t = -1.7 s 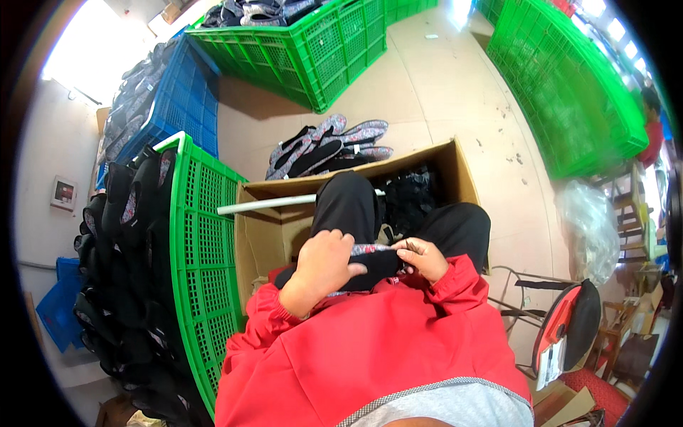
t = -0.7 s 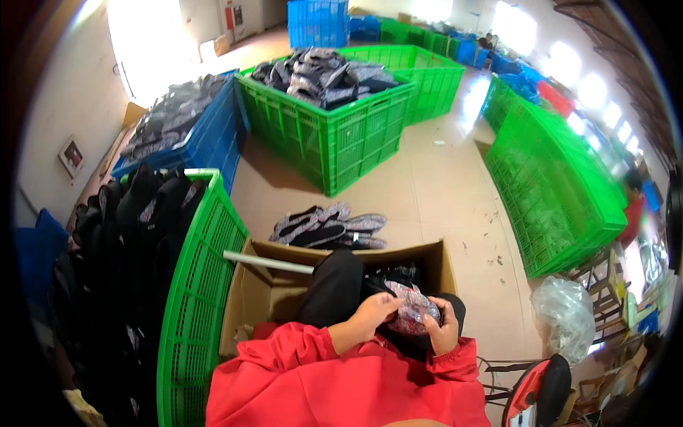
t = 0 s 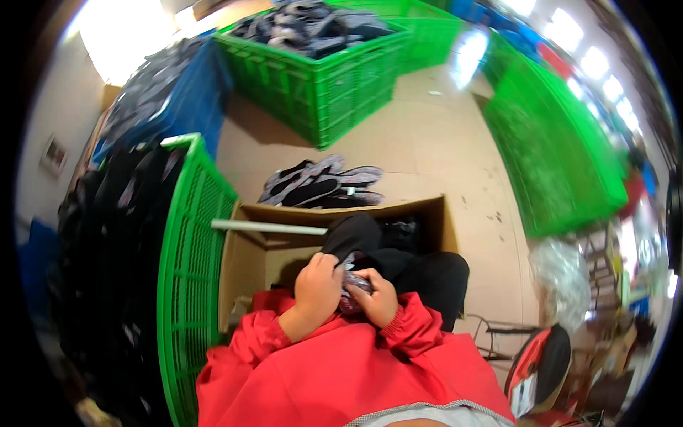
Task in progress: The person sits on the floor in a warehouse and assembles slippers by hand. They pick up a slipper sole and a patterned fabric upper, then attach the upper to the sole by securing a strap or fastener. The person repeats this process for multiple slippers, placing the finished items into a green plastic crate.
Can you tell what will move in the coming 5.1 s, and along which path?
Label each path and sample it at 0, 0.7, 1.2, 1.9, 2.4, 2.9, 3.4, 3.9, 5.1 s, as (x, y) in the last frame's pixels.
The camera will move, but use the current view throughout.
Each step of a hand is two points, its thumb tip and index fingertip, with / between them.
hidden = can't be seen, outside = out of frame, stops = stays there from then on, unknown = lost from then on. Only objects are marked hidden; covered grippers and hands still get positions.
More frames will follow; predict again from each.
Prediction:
black slipper with floral lining: (355, 284) (351, 265) (349, 263) (341, 258) (350, 266) (336, 261) (343, 266) (346, 284) (227, 209)
small black thread snips: hidden (369, 238) (369, 242) (359, 258) (377, 261) (360, 265) (373, 262) (403, 266) (412, 278)
left hand: (341, 269)/(336, 268) (343, 282)/(333, 272) (333, 282)/(326, 280) (333, 270)/(336, 254) (344, 281)/(346, 263) (315, 238)/(313, 238) (320, 243)/(317, 241) (312, 259)/(309, 246) (194, 233)/(203, 234)
right hand: (349, 286)/(353, 276) (346, 246)/(347, 245) (347, 245)/(348, 244) (340, 262)/(345, 246) (367, 269)/(373, 251) (363, 272)/(355, 257) (371, 271)/(364, 261) (394, 269)/(390, 265) (425, 263)/(414, 261)

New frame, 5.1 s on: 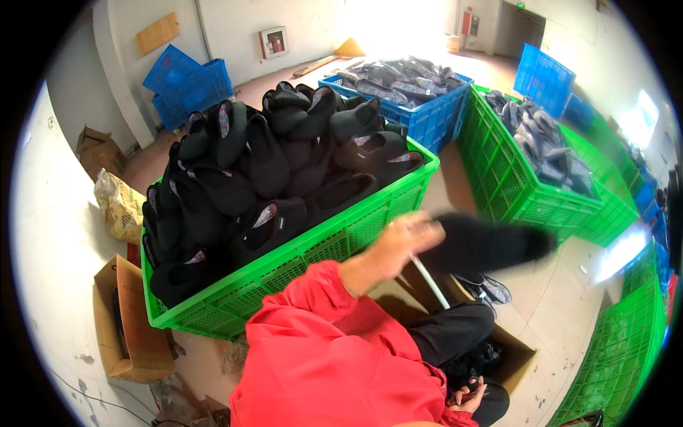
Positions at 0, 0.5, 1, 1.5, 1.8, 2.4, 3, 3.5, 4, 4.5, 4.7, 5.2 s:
black slipper with floral lining: (486, 243) (271, 110) (277, 96) hidden hidden hidden hidden hidden hidden hidden hidden hidden
black slipper with floral lining: (453, 247) (453, 247) (453, 247) (453, 247) (453, 247) (450, 248) (480, 244) (468, 328) (459, 345) stops
small black thread snips: (471, 389) (467, 385) (466, 388) (470, 388) (469, 385) (466, 376) (464, 380) (474, 363) (460, 369) (462, 365) (469, 365) (455, 367)
left hand: (438, 230)/(436, 235) (272, 124)/(279, 130) (283, 113)/(287, 115) (409, 291)/(420, 284) (449, 271)/(451, 268) (429, 258)/(432, 250) (469, 255)/(469, 253) (431, 341)/(437, 341) (447, 357)/(456, 354) (459, 356)/(462, 354) (457, 355)/(462, 353) (456, 351)/(461, 349)
right hand: (489, 387)/(483, 379) (481, 380)/(473, 381) (479, 382)/(475, 376) (470, 384)/(470, 378) (466, 382)/(466, 376) (463, 373)/(461, 370) (460, 375)/(456, 369) (472, 357)/(471, 358) (449, 360)/(452, 362) (461, 359)/(454, 364) (477, 363)/(467, 367) (454, 368)/(454, 363)

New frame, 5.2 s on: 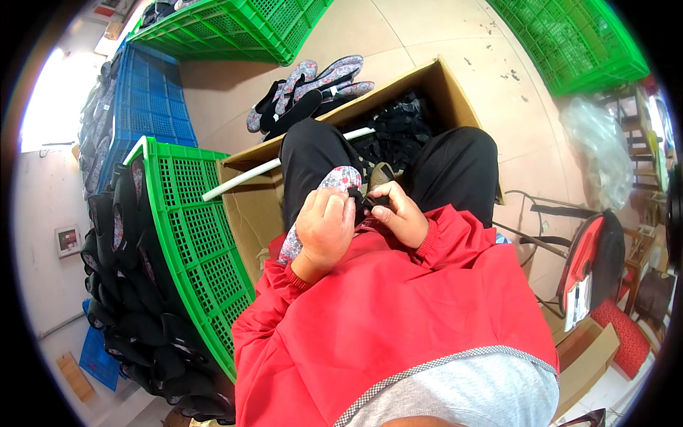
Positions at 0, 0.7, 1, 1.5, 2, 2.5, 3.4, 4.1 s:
small black thread snips: (376, 201) (376, 193) (372, 193) (371, 195) (368, 194) (368, 196) (370, 195) (388, 167)
left hand: (348, 201)/(344, 200) (349, 208)/(355, 198) (350, 206)/(356, 203) (353, 208)/(357, 204) (355, 209)/(358, 206) (356, 212)/(360, 205) (360, 210)/(361, 208) (362, 212)/(364, 210)
right hand: (375, 206)/(371, 198) (378, 196)/(370, 193) (372, 200)/(370, 192) (371, 202)/(370, 192) (371, 200)/(371, 191) (370, 199)/(370, 192) (372, 198)/(373, 192) (389, 161)/(387, 162)

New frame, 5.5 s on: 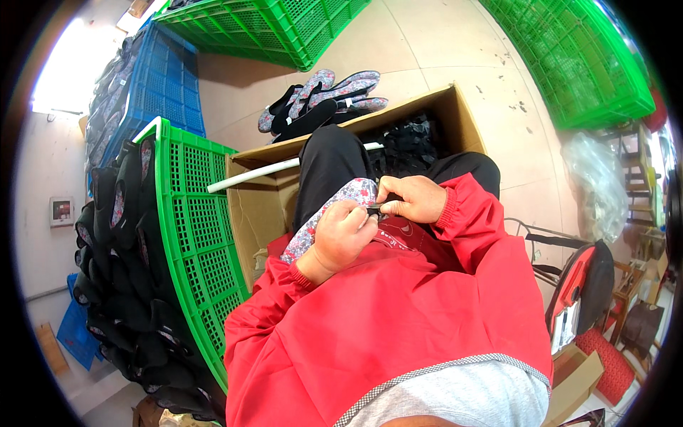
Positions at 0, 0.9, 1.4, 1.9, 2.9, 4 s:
black slipper with floral lining: (331, 215) (329, 215) (335, 216) (338, 215) (335, 215) (347, 224)
small black thread snips: (380, 207) (391, 195) (413, 187) (388, 204) (389, 216) (387, 192)
left hand: (371, 223)/(370, 223) (366, 219)/(367, 214) (358, 213)/(349, 203) (360, 211)/(360, 209) (361, 209)/(362, 203) (342, 208)/(343, 191)
right hand: (383, 207)/(385, 199) (384, 186)/(387, 186) (401, 190)/(403, 176) (388, 206)/(390, 207) (390, 221)/(387, 210) (369, 211)/(382, 177)

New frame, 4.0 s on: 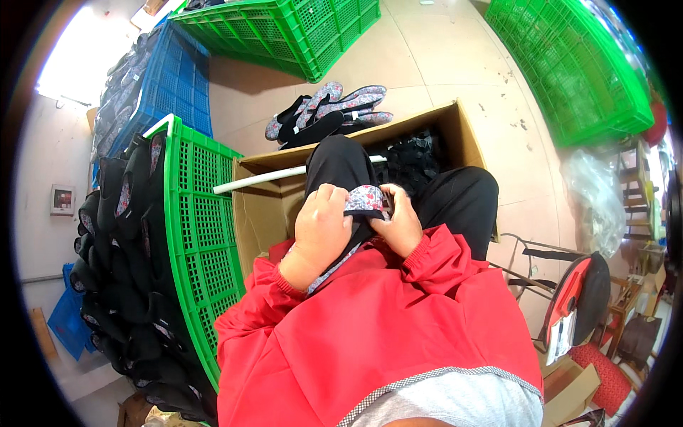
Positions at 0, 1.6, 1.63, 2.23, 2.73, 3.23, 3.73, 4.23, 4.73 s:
black slipper with floral lining: (350, 230) (368, 237) (367, 235) (348, 223) (347, 224) (344, 222) (345, 219) stops
small black thread snips: (390, 201) hidden hidden (385, 209) (382, 212) (402, 181) (357, 180) (361, 179) (394, 197)
left hand: (346, 213)/(348, 196) (360, 217)/(377, 199) (360, 214)/(375, 195) (355, 199)/(345, 181) (344, 200)/(345, 189) (336, 178)/(331, 174) (342, 164)/(336, 164) (341, 159)/(334, 160) (293, 205)/(296, 197)
right hand: (372, 218)/(385, 186) (358, 200)/(354, 199) (355, 200)/(351, 198) (365, 224)/(371, 209) (362, 227)/(372, 216) (391, 181)/(379, 178) (363, 187)/(368, 182) (362, 182)/(368, 181) (381, 210)/(378, 196)

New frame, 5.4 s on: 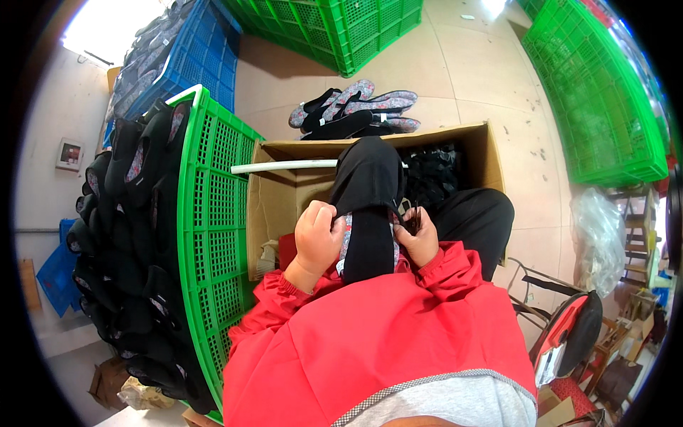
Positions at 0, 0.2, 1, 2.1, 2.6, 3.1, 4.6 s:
black slipper with floral lining: (369, 222) (370, 219) (328, 199) (358, 200) (432, 177) (407, 225) (362, 218)
small black thread snips: (414, 221) (410, 222) (398, 203) (419, 203) (495, 213) hidden (376, 195)
left hand: (337, 214)/(332, 216) (342, 208)/(333, 208) (280, 179)/(295, 166) (324, 185)/(334, 178) (442, 186)/(442, 172) (392, 217)/(396, 220) (360, 245)/(346, 238)
right hand: (396, 226)/(404, 221) (398, 222)/(404, 218) (380, 235)/(385, 207) (406, 197)/(398, 207) (470, 210)/(474, 191) (411, 248)/(415, 230) (359, 203)/(363, 197)

